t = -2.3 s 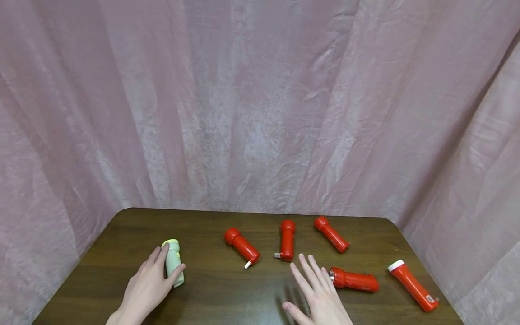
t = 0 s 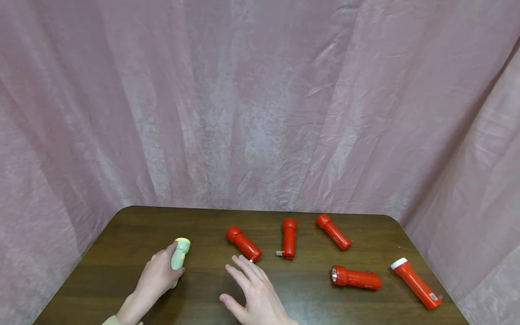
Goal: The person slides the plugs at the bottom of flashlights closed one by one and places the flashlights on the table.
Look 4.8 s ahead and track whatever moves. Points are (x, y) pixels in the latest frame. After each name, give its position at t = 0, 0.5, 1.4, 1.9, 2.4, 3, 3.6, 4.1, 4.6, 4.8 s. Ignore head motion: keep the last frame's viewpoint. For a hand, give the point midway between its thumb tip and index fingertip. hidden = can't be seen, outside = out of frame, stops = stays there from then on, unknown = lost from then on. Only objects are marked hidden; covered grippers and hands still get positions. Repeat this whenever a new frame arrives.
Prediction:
pale green flashlight: (179, 260) (181, 260) (197, 258) (202, 258) (203, 261) (207, 267) (211, 270) stops
left hand: (179, 255) (182, 251) (194, 249) (196, 249) (198, 251) (203, 258) (206, 261) (208, 262) stops
right hand: (221, 279) (216, 277) (206, 277) (203, 282) (204, 282) (208, 288) (211, 292) (213, 292) stops

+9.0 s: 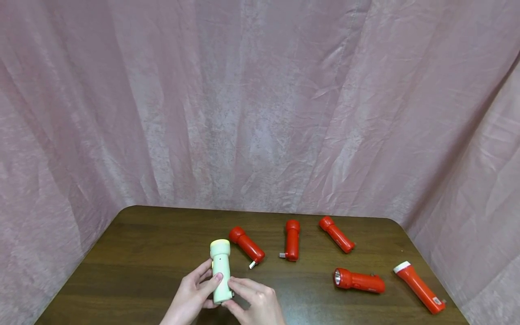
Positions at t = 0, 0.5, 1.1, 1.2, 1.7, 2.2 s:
pale green flashlight: (221, 272) (222, 273) (217, 271) (215, 271) (206, 273) (198, 276)
left hand: (217, 265) (218, 267) (213, 267) (211, 266) (202, 267) (195, 269)
right hand: (222, 291) (222, 293) (217, 294) (215, 293) (205, 295) (198, 298)

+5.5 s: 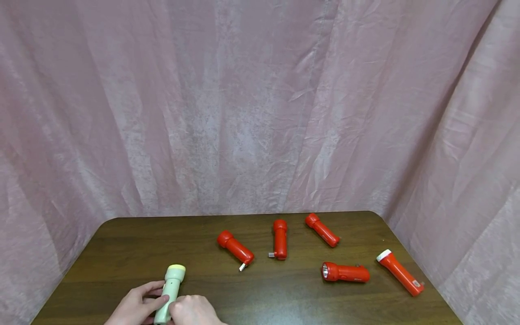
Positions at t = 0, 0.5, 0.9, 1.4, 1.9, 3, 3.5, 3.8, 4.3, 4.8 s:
pale green flashlight: (170, 293) (170, 296) (175, 295) (197, 272) stops
left hand: (167, 287) (168, 288) (168, 286) (173, 268) (191, 262) (233, 257) (244, 253) stops
right hand: (170, 319) (173, 318) (180, 318) (194, 307) (213, 304) (258, 291) (260, 277) (258, 272) stops

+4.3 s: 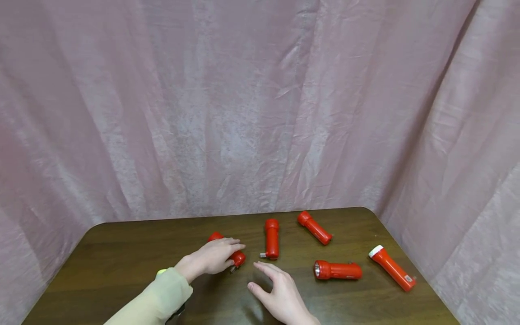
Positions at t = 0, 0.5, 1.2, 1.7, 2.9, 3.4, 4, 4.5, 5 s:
red flashlight: (227, 249) (227, 250) (224, 253) (223, 256) (219, 272) (216, 277) (215, 279) (218, 282) (220, 292)
left hand: (236, 255) (237, 254) (230, 261) (230, 260) (223, 274) (219, 277) (221, 282) (224, 284) (225, 290)
right hand: (248, 271) (248, 270) (247, 268) (245, 263) (234, 279) (226, 285) (222, 288) (226, 291) (226, 305)

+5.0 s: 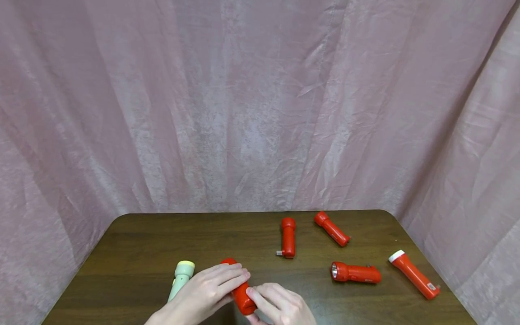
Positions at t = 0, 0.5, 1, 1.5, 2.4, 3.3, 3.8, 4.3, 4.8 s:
left hand: (244, 284) (242, 294) (240, 289) (238, 290) (237, 290) (236, 283) stops
right hand: (246, 299) (245, 313) (247, 308) (247, 310) (245, 308) (243, 304) (242, 302) (239, 301) (236, 303)

